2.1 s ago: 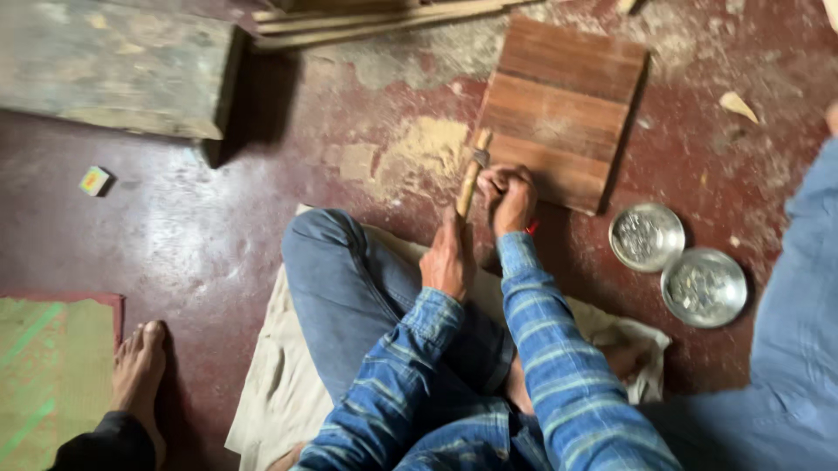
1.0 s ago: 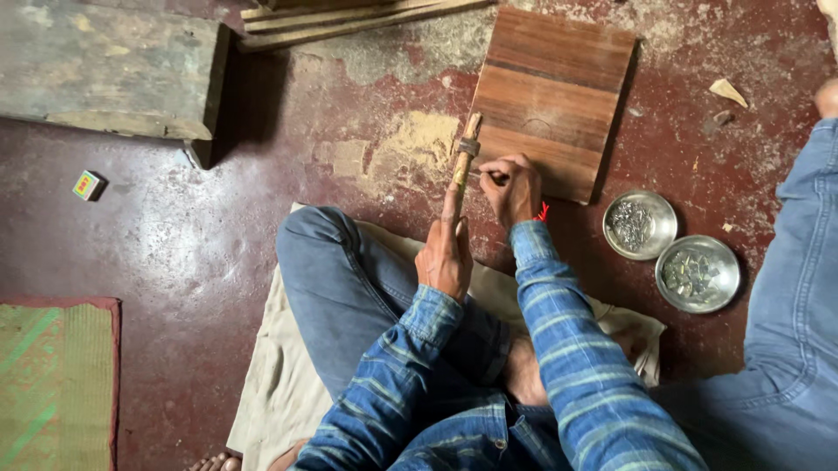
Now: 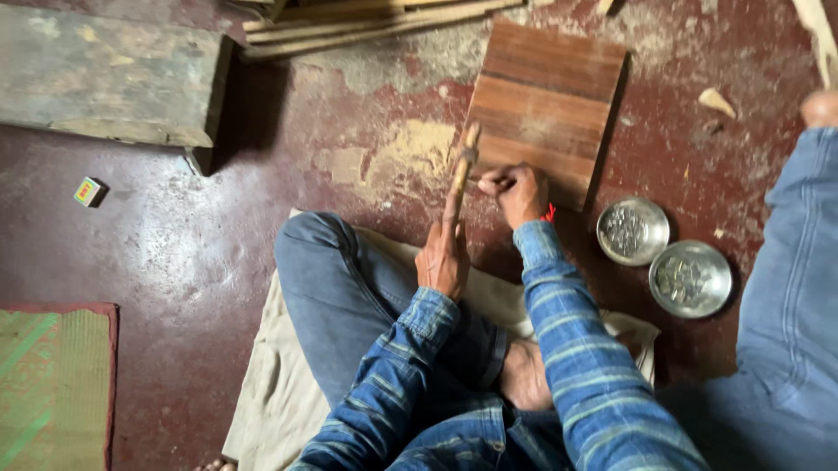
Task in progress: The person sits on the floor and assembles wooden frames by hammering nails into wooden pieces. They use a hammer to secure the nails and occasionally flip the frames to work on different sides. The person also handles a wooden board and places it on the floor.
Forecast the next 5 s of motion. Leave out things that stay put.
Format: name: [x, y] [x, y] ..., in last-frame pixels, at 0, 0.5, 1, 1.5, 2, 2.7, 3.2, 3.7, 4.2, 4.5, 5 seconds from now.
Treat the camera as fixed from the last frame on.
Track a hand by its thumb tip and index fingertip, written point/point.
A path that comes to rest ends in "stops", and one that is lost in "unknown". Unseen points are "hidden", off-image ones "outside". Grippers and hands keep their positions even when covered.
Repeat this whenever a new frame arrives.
small hammer with wooden handle: [461, 174] [458, 160] [464, 195] [430, 182] [426, 178] [437, 178] [441, 176] [446, 174] [470, 180] [503, 187] [508, 194]
left hand: [462, 227]/[447, 189] [460, 231]/[448, 198] [458, 238]/[454, 193] [443, 218]/[418, 189] [439, 217]/[414, 188] [447, 216]/[425, 184] [450, 213]/[429, 182] [455, 213]/[433, 181] [471, 220]/[454, 186] [500, 233]/[486, 197] [504, 238]/[492, 199]
right hand: [484, 182]/[488, 175] [485, 181]/[489, 177] [490, 181]/[496, 175] [631, 226]/[642, 221] [637, 239]/[642, 238] [623, 227]/[625, 220] [589, 199]/[588, 194] [568, 194]/[575, 194] [560, 195]/[569, 195] [563, 196]/[571, 197] [577, 193]/[581, 194]

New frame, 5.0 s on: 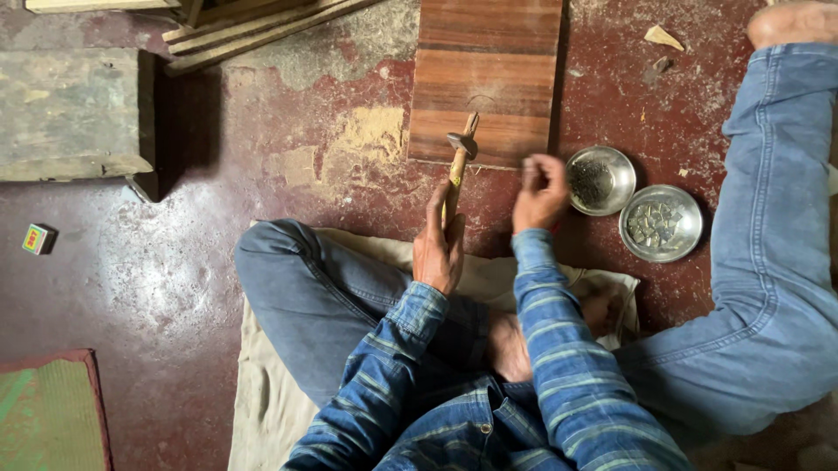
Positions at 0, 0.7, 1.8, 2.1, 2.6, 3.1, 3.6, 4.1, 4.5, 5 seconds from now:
small hammer with wooden handle: [456, 170] [458, 174] [511, 165] [516, 162] [509, 164] [514, 167] [500, 155] [520, 163] [526, 155] [502, 157]
left hand: [460, 216]/[440, 179] [461, 219]/[442, 184] [504, 214]/[495, 173] [507, 217]/[498, 176] [493, 215]/[494, 168] [499, 213]/[496, 171] [490, 213]/[481, 173] [502, 225]/[501, 184] [501, 215]/[507, 170] [487, 223]/[485, 187]

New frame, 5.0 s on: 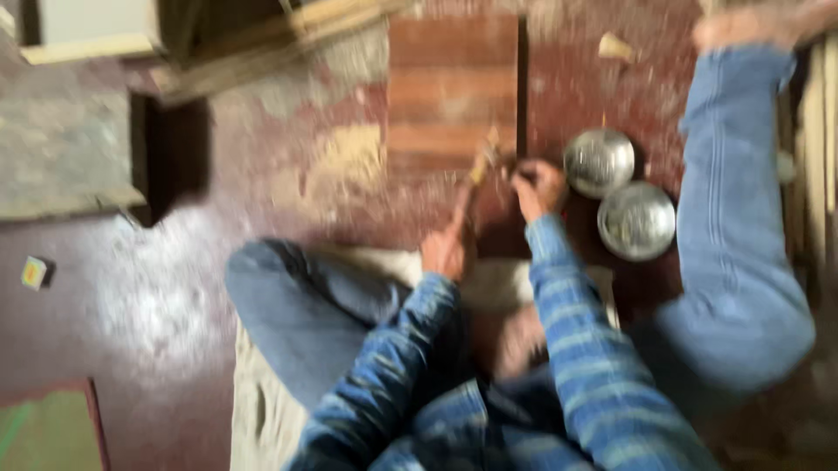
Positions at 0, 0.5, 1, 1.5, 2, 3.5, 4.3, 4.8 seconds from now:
small hammer with wooden handle: [477, 175] [392, 204] [379, 201] [374, 200] [374, 193] [394, 188] [429, 184] [433, 192]
left hand: [468, 237]/[463, 203] [411, 237]/[384, 208] [403, 232]/[374, 207] [398, 230]/[369, 206] [400, 228]/[371, 204] [416, 227]/[388, 198] [438, 230]/[422, 193] [432, 236]/[424, 206]
right hand: [509, 180]/[512, 176] [574, 178]/[582, 172] [581, 168]/[591, 176] [467, 177]/[463, 169] [440, 179]/[447, 176] [445, 177]/[453, 176] [450, 184]/[456, 181] [455, 182]/[460, 179]

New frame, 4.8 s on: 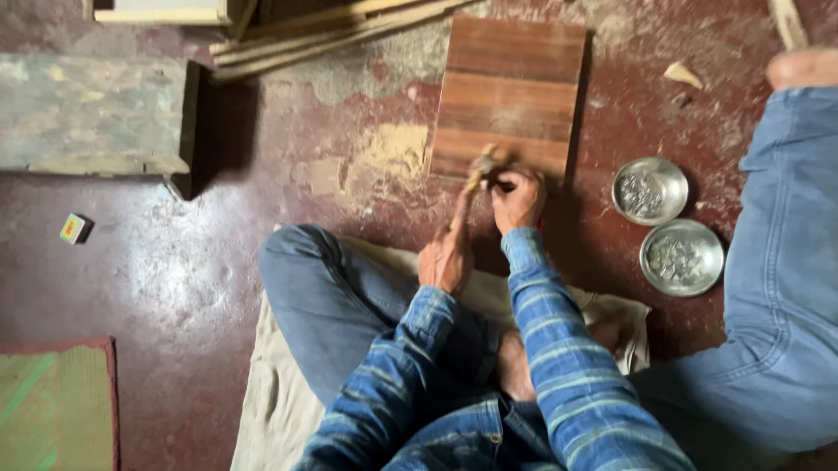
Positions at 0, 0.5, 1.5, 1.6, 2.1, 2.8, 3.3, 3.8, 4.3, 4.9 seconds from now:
small hammer with wooden handle: [471, 184] [466, 183] [368, 165] [359, 170] [356, 184] stops
striped brown wooden board: [507, 101] [507, 101] [507, 101] [507, 101] [493, 153] [526, 248] [499, 177] [508, 137] [498, 116] [501, 112]
short pale wooden strip: hidden hidden hidden hidden hidden [438, 114] [438, 114] [424, 80] [379, 230] [481, 192]
left hand: [461, 228]/[457, 196] [465, 229]/[453, 189] [384, 184]/[365, 183] [389, 177]/[361, 167] [451, 222]/[431, 216] [427, 232]/[425, 234] [480, 237]/[474, 229] [414, 123]/[398, 107] [432, 249]/[404, 227] [528, 189]/[520, 200]
right hand: [490, 174]/[497, 171] [502, 169]/[511, 165] [539, 182]/[561, 173] [540, 182]/[567, 171] [561, 209]/[587, 198] [636, 183]/[659, 148] [554, 256]/[573, 238] [574, 199]/[587, 181] [570, 177]/[584, 154] [575, 169]/[584, 149]

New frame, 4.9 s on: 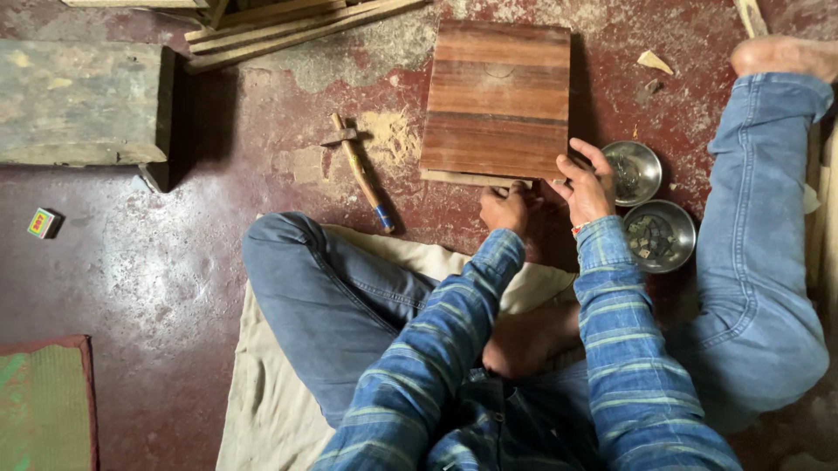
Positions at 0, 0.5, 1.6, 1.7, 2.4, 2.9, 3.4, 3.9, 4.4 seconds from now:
left hand: [519, 183]/[511, 193] [424, 162]/[422, 158] [415, 167]/[409, 156] [415, 163]/[410, 158] [414, 173]/[412, 156] [415, 177]/[411, 157] [422, 174]/[414, 156] [422, 172]/[414, 156] [390, 175]/[380, 151]
right hand: [564, 162]/[573, 143] [549, 163]/[561, 141] [543, 166]/[553, 139] [544, 166]/[553, 140] [544, 168]/[552, 151] [531, 189]/[548, 155] [535, 185]/[549, 155] [534, 184]/[549, 155] [599, 170]/[603, 164]

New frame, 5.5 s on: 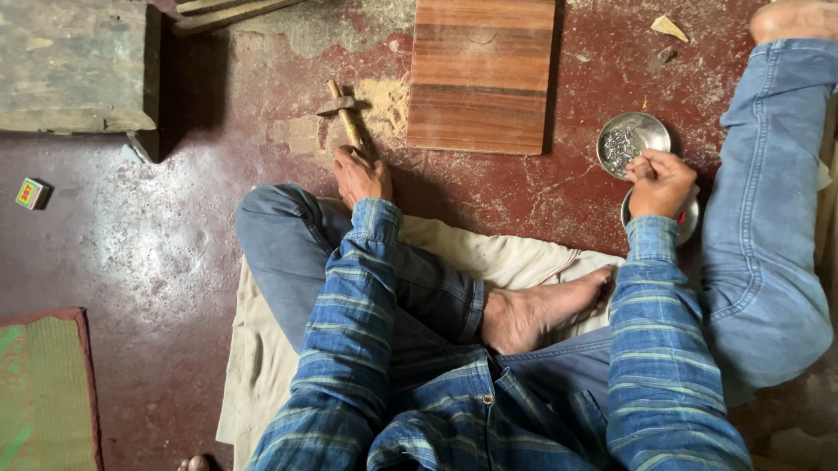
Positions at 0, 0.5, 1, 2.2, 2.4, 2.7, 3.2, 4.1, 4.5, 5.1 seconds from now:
small hammer with wooden handle: [354, 133] [354, 131] [350, 132] [362, 142] [380, 168] [407, 201] [404, 189] [397, 189] [386, 156] [402, 143]
left hand: [378, 166]/[346, 152] [376, 162]/[348, 150] [358, 142]/[361, 151] [386, 175]/[383, 175] [406, 205]/[392, 204] [425, 233]/[420, 237] [423, 220]/[417, 227] [419, 226]/[414, 230] [414, 201]/[401, 202] [419, 191]/[405, 183]
right hand: [637, 160]/[642, 151] [641, 158]/[650, 153] [543, 168]/[542, 156] [424, 126]/[427, 120] [428, 128]/[430, 123] [427, 128]/[431, 124] [425, 130]/[430, 126] [419, 136]/[424, 135] [421, 137]/[426, 133] [430, 138]/[430, 133]

